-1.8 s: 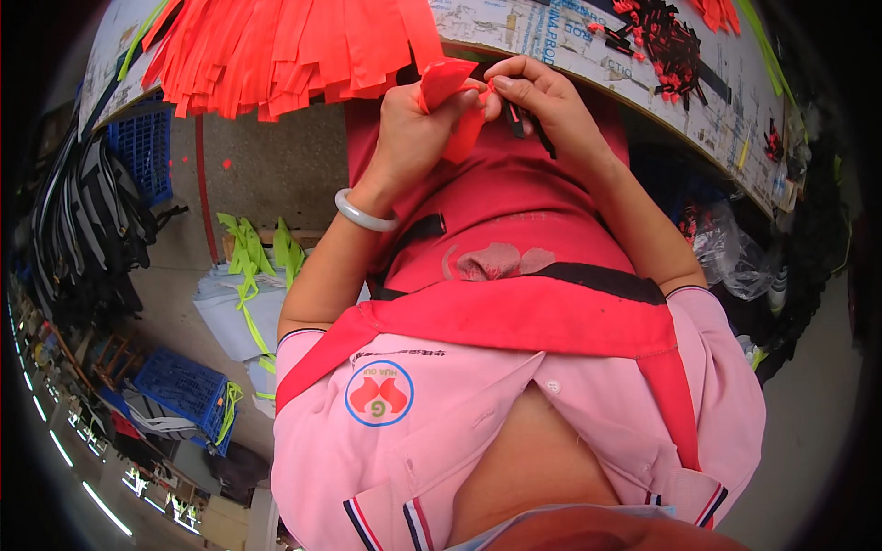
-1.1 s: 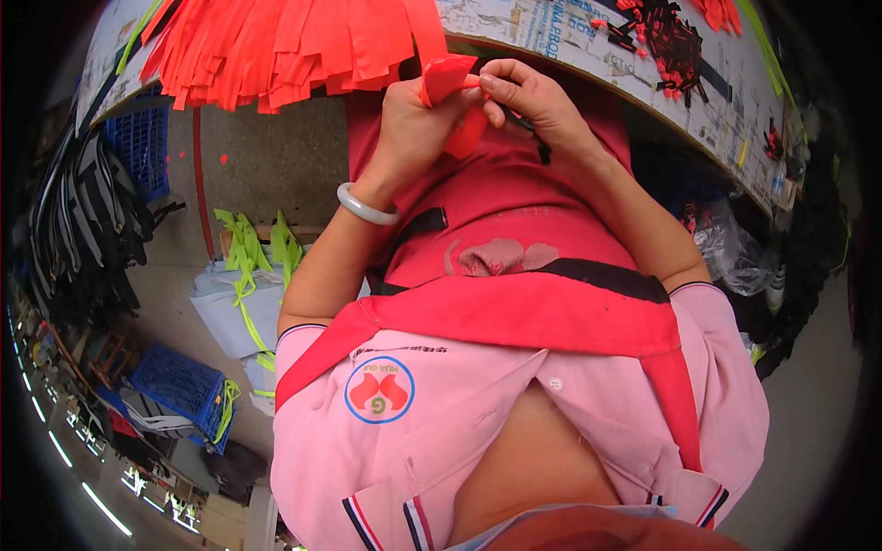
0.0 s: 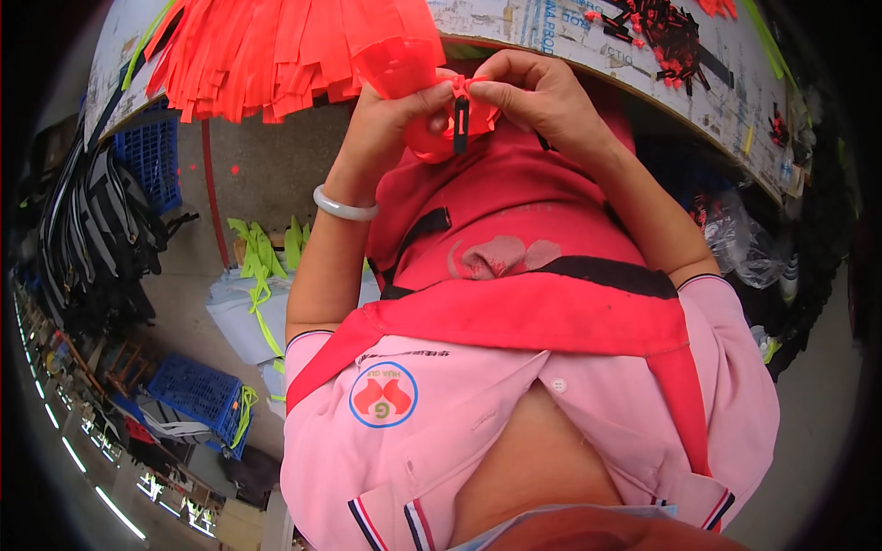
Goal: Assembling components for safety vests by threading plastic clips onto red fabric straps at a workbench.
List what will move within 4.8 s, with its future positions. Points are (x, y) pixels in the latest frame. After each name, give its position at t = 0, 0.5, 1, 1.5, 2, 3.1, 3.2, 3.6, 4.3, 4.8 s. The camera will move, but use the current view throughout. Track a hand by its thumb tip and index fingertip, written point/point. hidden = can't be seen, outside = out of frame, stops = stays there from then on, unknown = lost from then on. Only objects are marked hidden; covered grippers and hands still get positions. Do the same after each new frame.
bunch of red fabric straps: (402, 74) (400, 76) (399, 76) (409, 80) (422, 95) (423, 105) (425, 104) (429, 108) (426, 99) (404, 93)
red fabric strap: (475, 113) (473, 122) (471, 125) (467, 124) (463, 127) (456, 138) (454, 135) (456, 137) (451, 133) (465, 124)
black and red clip: (460, 120) (446, 128) (445, 127) (483, 108) (486, 127) (485, 140) (481, 134) (482, 143) (466, 136) (466, 128)
handful of black and red clips: (543, 141) (545, 144) (540, 142) (521, 134) (516, 101) (508, 109) (508, 103) (513, 108) (510, 107) (519, 100)
left hand: (447, 86)/(455, 79) (445, 93)/(452, 84) (444, 96)/(451, 88) (455, 98)/(456, 87) (460, 103)/(464, 88) (462, 116)/(466, 104) (464, 108)/(465, 96) (465, 110)/(469, 102) (462, 104)/(468, 95) (454, 106)/(453, 95)
right hand: (481, 86)/(475, 91) (479, 99)/(479, 104) (474, 101)/(474, 104) (479, 81)/(469, 73) (467, 107)/(468, 89) (465, 115)/(467, 100) (463, 113)/(464, 95) (470, 113)/(475, 99) (468, 110)/(472, 94) (473, 112)/(478, 99)

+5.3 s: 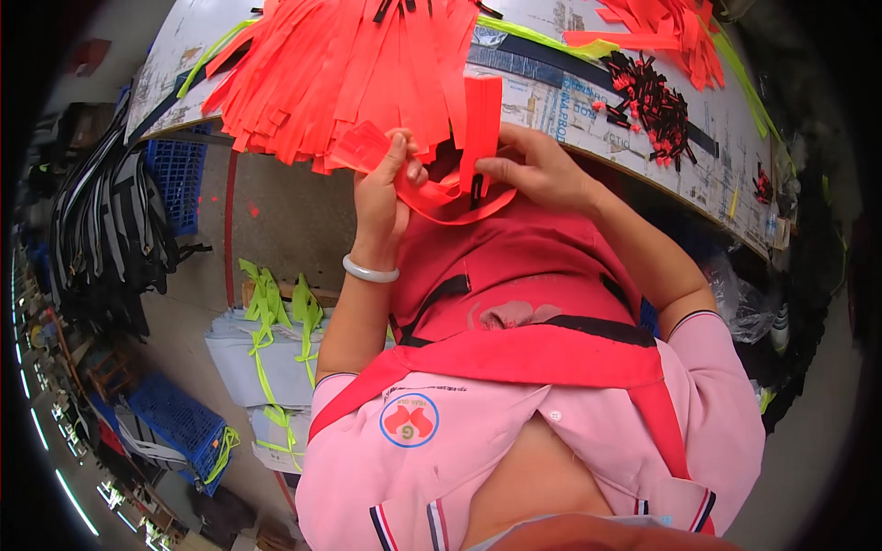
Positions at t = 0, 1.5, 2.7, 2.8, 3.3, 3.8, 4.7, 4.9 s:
bunch of red fabric straps: (372, 152) (455, 164) (457, 172) (456, 178) (488, 209) (491, 202) (479, 149) (482, 154)
red fabric strap: hidden hidden (499, 217) (499, 223) (502, 213) (506, 210) (509, 183) (505, 192)
left hand: (395, 138)/(407, 135) (477, 177)/(479, 173) (489, 187)/(490, 182) (489, 193)/(491, 191) (500, 204)/(502, 197) (496, 201)/(503, 192) (506, 162)/(507, 168) (506, 171)/(510, 171)
right hand: (481, 165)/(469, 153) (457, 164)/(458, 149) (505, 191)/(507, 184) (506, 203)/(509, 198) (514, 197)/(510, 207) (512, 187)/(510, 200) (521, 154)/(518, 172) (543, 139)/(514, 142)

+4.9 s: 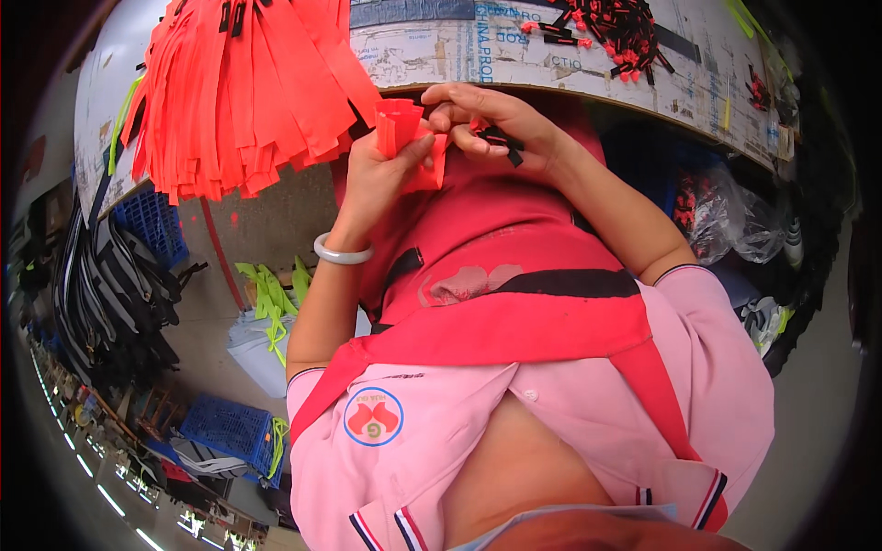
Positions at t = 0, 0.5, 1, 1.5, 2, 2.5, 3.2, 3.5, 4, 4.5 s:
bunch of red fabric straps: (395, 128) (413, 126) (375, 124) (379, 138) (382, 128) (405, 129) (409, 125) (407, 124) (387, 126) (373, 128)
red fabric strap: (433, 161) (440, 163) (434, 153) (439, 149) (448, 143) (452, 154) (449, 158) (449, 156) (446, 151) (441, 168)
black and red clip: hidden (459, 121) (451, 130) (439, 118) (452, 112) (437, 119) (440, 124) (440, 123) (432, 160) (416, 170)
handful of black and red clips: (499, 139) (469, 123) (473, 143) (510, 154) (525, 163) hidden hidden hidden (527, 178) (523, 188)
left hand: (427, 138)/(433, 136) (445, 133)/(446, 128) (414, 124)/(418, 114) (423, 135)/(426, 123) (420, 132)/(431, 117) (438, 135)/(448, 126) (442, 133)/(451, 133) (439, 131)/(446, 128) (423, 133)/(430, 119) (409, 138)/(424, 127)
right hand: (457, 91)/(426, 105) (461, 101)/(435, 91) (456, 128)/(442, 128) (458, 100)/(445, 119) (458, 100)/(442, 105) (450, 121)/(442, 113) (453, 117)/(442, 113) (453, 125)/(447, 121) (453, 129)/(448, 128) (444, 143)/(445, 143)

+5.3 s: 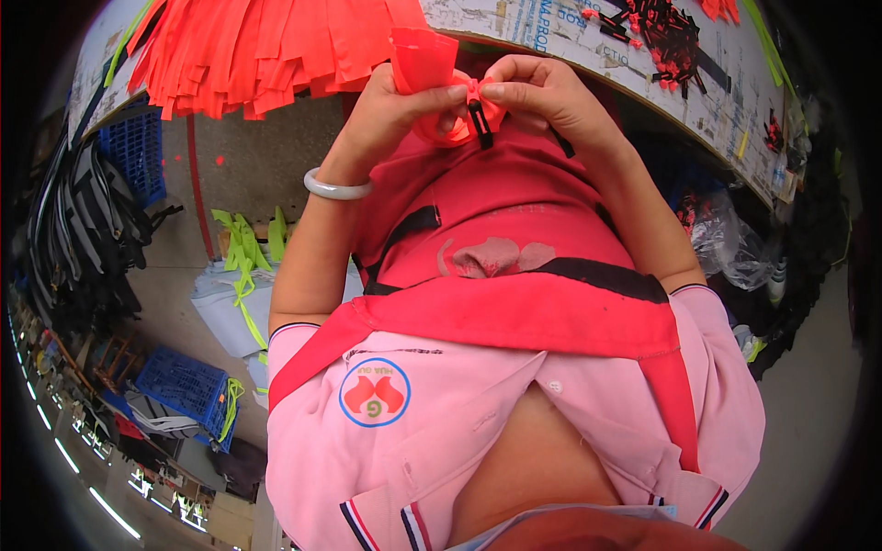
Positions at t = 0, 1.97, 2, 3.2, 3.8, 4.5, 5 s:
bunch of red fabric straps: (422, 63) (427, 78) (429, 80) (469, 45) (445, 35) (392, 94) (428, 70)
red fabric strap: (471, 113) (455, 128) (455, 129) (521, 107) (484, 108) outside hidden
black and red clip: (480, 120) (467, 125) (469, 124) (511, 78) outside outside hidden
handful of black and red clips: (564, 143) (523, 101) (522, 102) (551, 111) hidden hidden hidden
left hand: (464, 89)/(469, 87) (463, 96)/(468, 91) (463, 97)/(468, 91) (509, 52)/(514, 54) (505, 47)/(508, 46) (413, 81)/(427, 80) (460, 74)/(465, 89)
right hand: (490, 91)/(484, 95) (472, 106)/(476, 88) (473, 107)/(477, 90) (520, 43)/(526, 49) (478, 122)/(469, 105) outside (437, 65)/(430, 52)

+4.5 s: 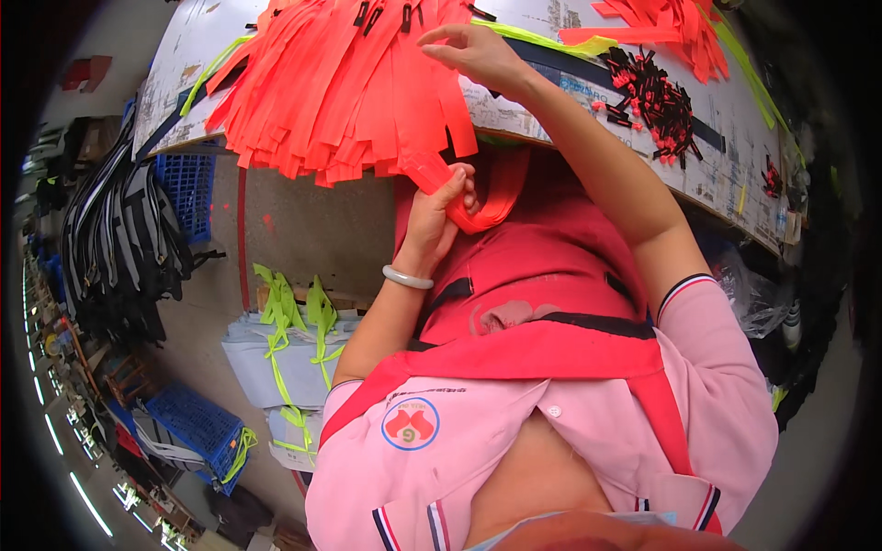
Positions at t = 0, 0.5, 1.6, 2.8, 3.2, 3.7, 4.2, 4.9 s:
bunch of red fabric straps: (438, 182) (467, 164) (473, 186) (446, 159) (439, 161) (454, 167) (465, 170) (463, 172)
black and red clip: hidden hidden hidden (503, 176) (516, 166) (522, 196) (508, 182) hidden
handful of black and red clips: hidden hidden (555, 223) hidden (551, 186) (543, 193) (533, 202) hidden
left hand: (455, 172)/(466, 171) (493, 167)/(496, 180) (490, 178)/(487, 173) (485, 166)/(487, 160) (480, 166)/(485, 156) (495, 175)/(505, 164) (498, 182)/(503, 172) (494, 183)/(497, 169)
right hand: (426, 51)/(423, 51) (475, 161)/(470, 149) (504, 174)/(500, 180) (509, 182)/(501, 174) (537, 144)/(512, 145) (518, 160)/(505, 163) (511, 174)/(508, 170) (508, 186)/(498, 168)

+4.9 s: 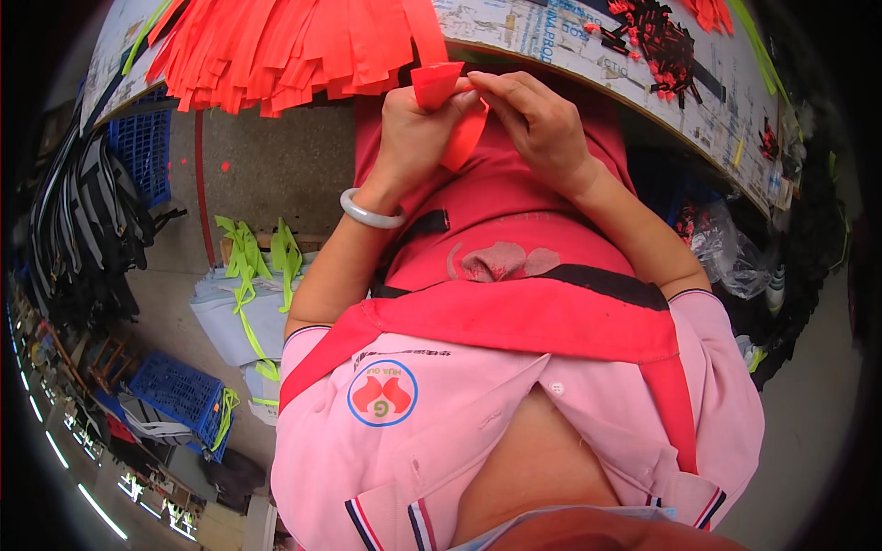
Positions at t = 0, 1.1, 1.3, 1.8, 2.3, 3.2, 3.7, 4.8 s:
bunch of red fabric straps: (436, 85) (400, 68) (398, 60) (411, 68) (413, 70) (432, 102) (437, 103) (456, 90)
red fabric strap: (466, 135) (477, 118) (487, 113) (479, 127) (479, 123) (467, 140) (468, 139) (486, 85)
black and red clip: hidden (444, 114) (436, 110) (442, 123) (467, 117) (474, 141) (477, 139) (482, 127)
left hand: (472, 97)/(476, 83) (444, 83)/(462, 81) (441, 77)/(464, 77) (453, 92)/(466, 90) (455, 93)/(461, 89) (469, 122)/(478, 112) (470, 117)/(477, 105) (481, 97)/(494, 82)
right hand: (489, 100)/(478, 79) (486, 81)/(480, 85) (500, 75)/(497, 82) (485, 108)/(488, 108) (485, 84)/(477, 82) (477, 118)/(479, 102) (476, 109)/(479, 96) (487, 94)/(491, 83)

